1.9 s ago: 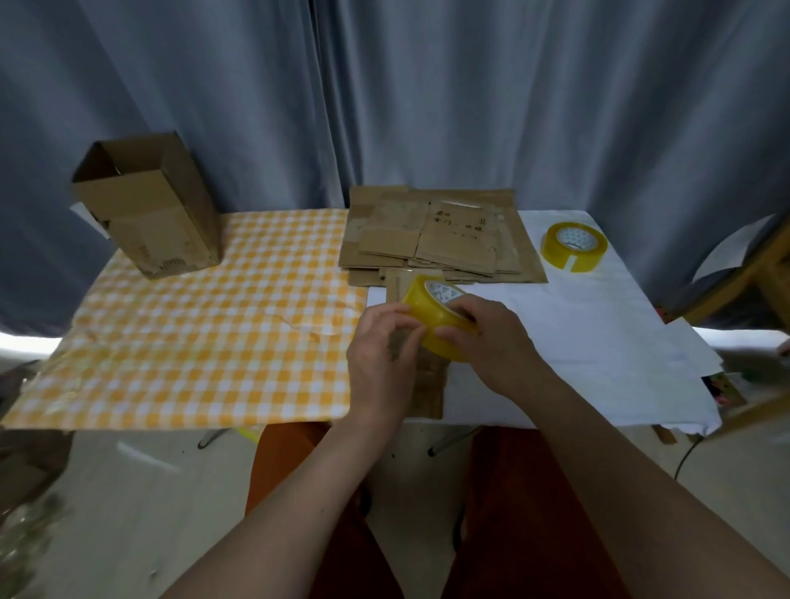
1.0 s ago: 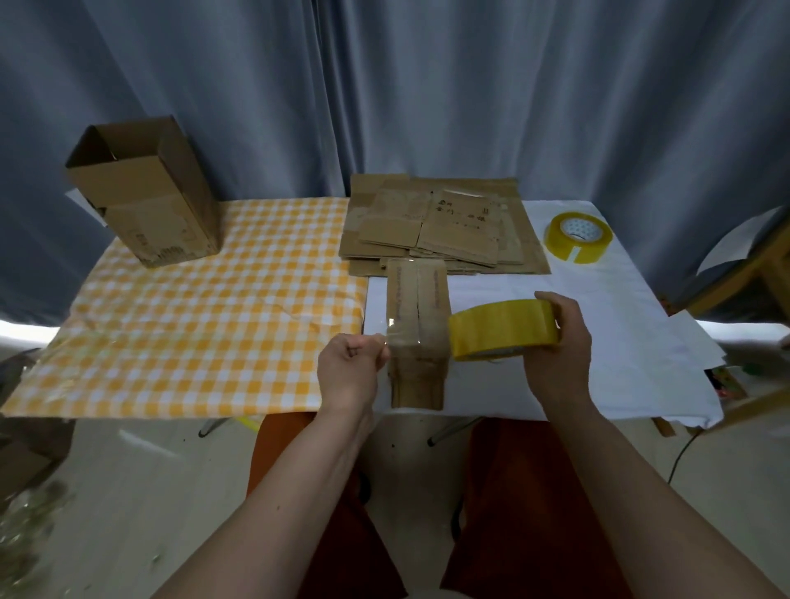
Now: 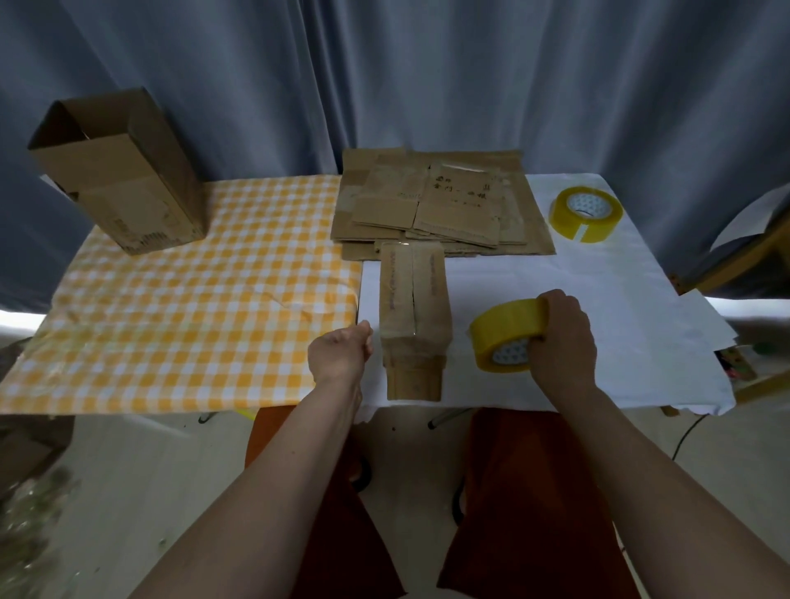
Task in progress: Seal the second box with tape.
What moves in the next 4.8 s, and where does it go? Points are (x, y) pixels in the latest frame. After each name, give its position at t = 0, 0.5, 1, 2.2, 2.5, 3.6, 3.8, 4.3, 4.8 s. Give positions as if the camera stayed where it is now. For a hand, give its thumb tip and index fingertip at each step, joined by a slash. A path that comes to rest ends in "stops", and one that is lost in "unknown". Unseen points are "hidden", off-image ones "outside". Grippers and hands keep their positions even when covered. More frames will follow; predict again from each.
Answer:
yellow tape roll: (510, 335) (486, 338) (485, 337) (414, 363) (417, 364) (408, 372) (408, 372) (409, 373) (397, 373)
small narrow cardboard box: (415, 316) (416, 304) (419, 300) (435, 270) stops
small white box cutter: (484, 336) (484, 336) (484, 336) (484, 336) (484, 336) (391, 302) (404, 306) (464, 332) hidden
left hand: (366, 326)/(370, 339) (373, 331)/(383, 326) (421, 307)/(394, 305) (418, 293)/(420, 230) (403, 297)/(396, 323) (400, 328)/(397, 329) stops
right hand: (546, 343)/(541, 308) (516, 347)/(510, 316) (513, 345)/(509, 314) (401, 338)/(418, 326) (402, 335)/(420, 327) (386, 306)/(391, 300) (410, 312)/(410, 309) (465, 334)/(467, 331) (392, 296)/(380, 265)

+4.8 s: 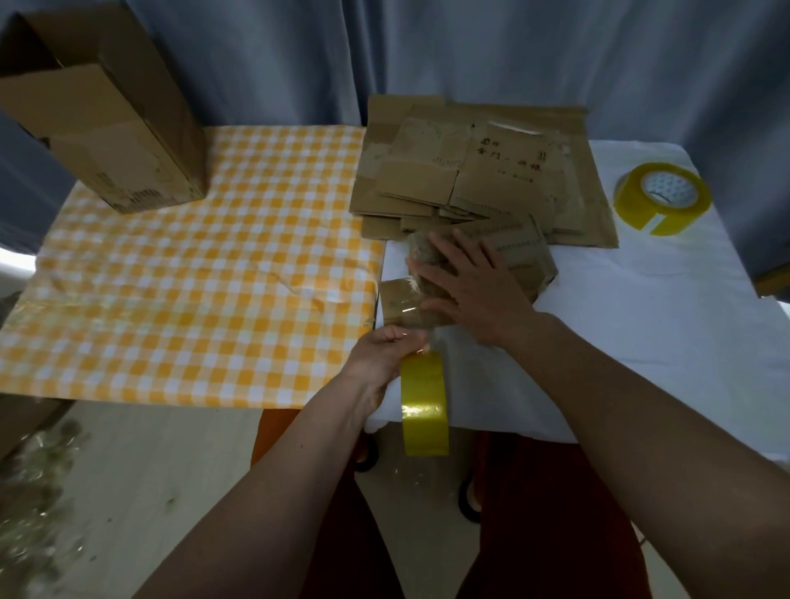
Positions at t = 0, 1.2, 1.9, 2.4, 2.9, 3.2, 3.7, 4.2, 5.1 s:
yellow tape roll: (423, 403) (454, 397) (448, 402) (444, 399) (455, 389) (576, 348) (617, 370) stops
small narrow cardboard box: (476, 269) (477, 276) (477, 276) (477, 276) (477, 276) (477, 276) (471, 272) (456, 323) (437, 331)
left hand: (427, 337)/(423, 340) (446, 362)/(410, 327) (442, 368)/(448, 334) (439, 352)/(442, 350) (459, 359)/(457, 369) (481, 344)/(482, 328) (404, 238)/(413, 207) (426, 309)/(435, 289) (398, 345)/(412, 317)
right hand: (422, 299)/(409, 257) (443, 355)/(448, 362) (453, 340)/(450, 361) (456, 346)/(452, 338) (445, 404)/(460, 412) (566, 371)/(566, 340) (548, 289)/(573, 261) (484, 242)/(496, 224) (470, 306)/(461, 285)

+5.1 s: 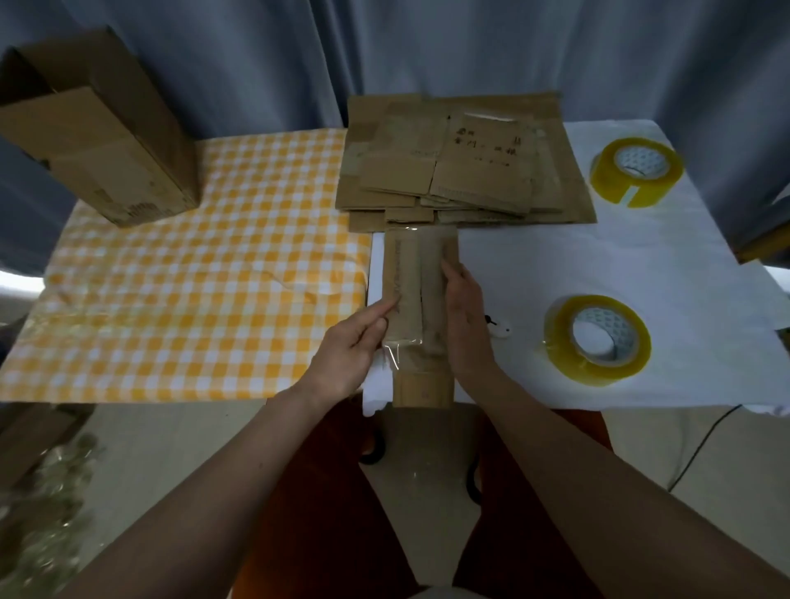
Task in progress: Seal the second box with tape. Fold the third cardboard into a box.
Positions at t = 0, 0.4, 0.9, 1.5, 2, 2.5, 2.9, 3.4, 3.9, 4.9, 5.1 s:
small narrow cardboard box: (421, 309) (418, 308) (421, 307) (420, 306) (421, 304) (421, 304) (421, 304) (393, 302) (347, 307) (346, 298) (290, 250)
left hand: (384, 323)/(396, 297) (401, 363)/(400, 300) (396, 357)/(403, 300) (410, 342)/(403, 299) (438, 343)/(418, 306) (405, 358)/(391, 290) (473, 339)/(432, 262) (417, 344)/(415, 298) (388, 334)/(343, 287) (300, 315)/(314, 310) (227, 260)/(237, 252)
right hand: (447, 279)/(440, 264) (411, 345)/(417, 290) (417, 357)/(418, 292) (442, 294)/(429, 279) (426, 326)/(432, 284) (438, 347)/(448, 285) (461, 241)/(455, 221) (455, 239)/(460, 238) (403, 352)/(374, 333) (365, 316)/(363, 306) (326, 279)/(330, 289)

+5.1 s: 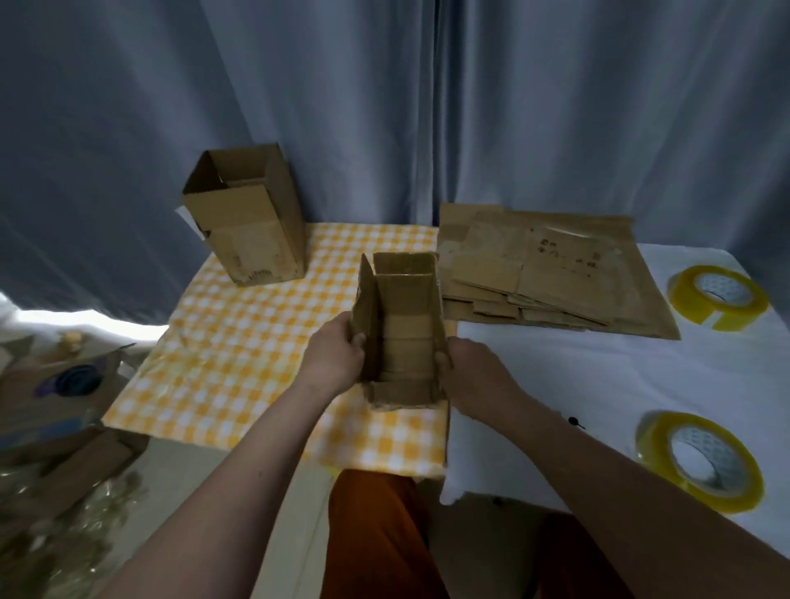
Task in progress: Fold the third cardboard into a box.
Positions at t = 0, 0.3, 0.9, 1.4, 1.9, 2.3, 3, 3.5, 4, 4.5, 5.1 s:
small narrow cardboard box: (400, 329) (338, 260) (316, 231) stops
medium cardboard box with handwriting: (535, 267) (535, 267) (535, 267) (529, 260) (532, 267) (523, 233) (499, 366) (488, 353) (505, 371) (499, 377) (503, 378)
left hand: (358, 332)/(364, 325) (296, 261)/(291, 235) (277, 231)/(287, 221) (432, 289)/(434, 277) (484, 260)/(472, 266) (494, 177)/(493, 187) (508, 307)/(516, 348) (455, 310)/(461, 305) (421, 375)/(433, 366) (413, 400)/(427, 355) (477, 389)/(462, 415)
right hand: (440, 360)/(440, 370) (364, 261)/(362, 273) (328, 241)/(330, 244) (504, 299)/(501, 267) (576, 327)/(590, 291) (608, 266)/(599, 232) (493, 394)/(487, 366) (523, 428)/(513, 377) (610, 336)/(615, 302) (610, 344)/(620, 322) (628, 359)/(624, 339)

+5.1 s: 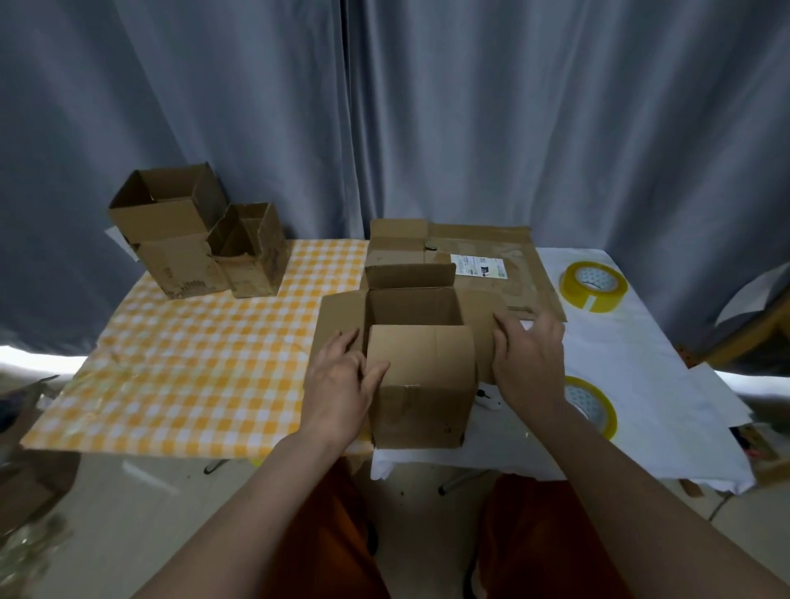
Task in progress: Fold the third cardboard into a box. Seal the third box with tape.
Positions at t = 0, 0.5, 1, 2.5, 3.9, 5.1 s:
medium cardboard box with handwriting: (416, 358) (412, 357) (411, 361) (415, 366) (461, 349) (446, 353)
left hand: (385, 361)/(373, 384) (401, 382)/(373, 327) (395, 371)/(344, 314) (460, 359)/(399, 317) (458, 374)/(481, 306) (484, 365)/(475, 311)
right hand: (502, 328)/(502, 314) (424, 328)/(463, 253) (411, 363)/(419, 315) (450, 342)/(446, 329) (514, 301)/(492, 313) (509, 330)/(512, 299)

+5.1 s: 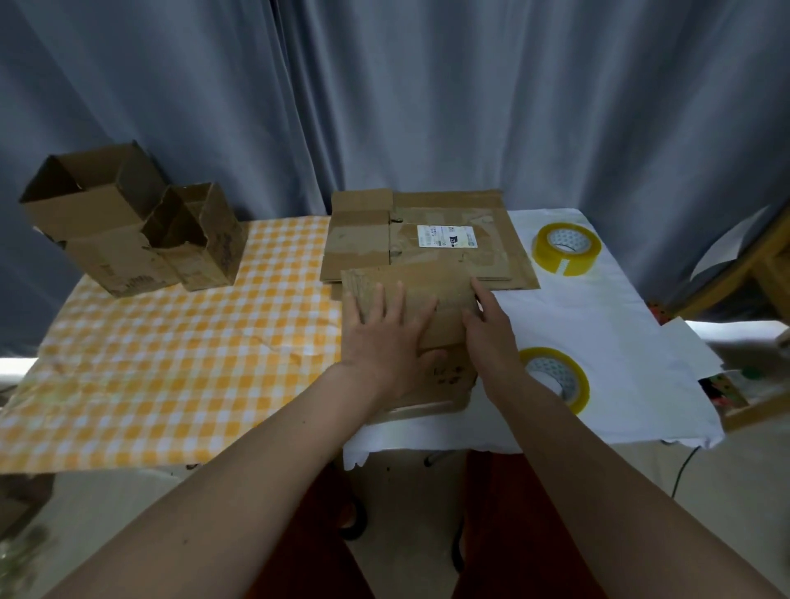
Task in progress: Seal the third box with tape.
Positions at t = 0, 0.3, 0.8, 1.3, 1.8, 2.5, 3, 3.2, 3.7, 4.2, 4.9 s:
yellow tape roll: (551, 380) (552, 382) (539, 330) (442, 271) (424, 283) (408, 289) (396, 276) (401, 282) (390, 276) (409, 268) (402, 273)
medium cardboard box with handwriting: (409, 337) (411, 338) (413, 338) (416, 346) (406, 358) stops
left hand: (446, 349)/(435, 291) (450, 354)/(450, 294) (449, 334)/(448, 294) (417, 319)/(379, 253) (387, 308)/(387, 274) (364, 299)/(370, 306) (337, 304)/(344, 303) (338, 306)/(345, 303) (312, 337)/(311, 325) (300, 327)/(306, 324) (334, 333)/(336, 337)
right hand: (471, 308)/(474, 274) (520, 358)/(516, 355) (528, 358)/(530, 353) (446, 318)/(441, 288) (440, 324)/(430, 293) (428, 336)/(416, 271) (430, 278)/(451, 235) (438, 260)/(425, 254) (432, 276)/(428, 256) (456, 273)/(462, 227) (438, 271)/(439, 245)

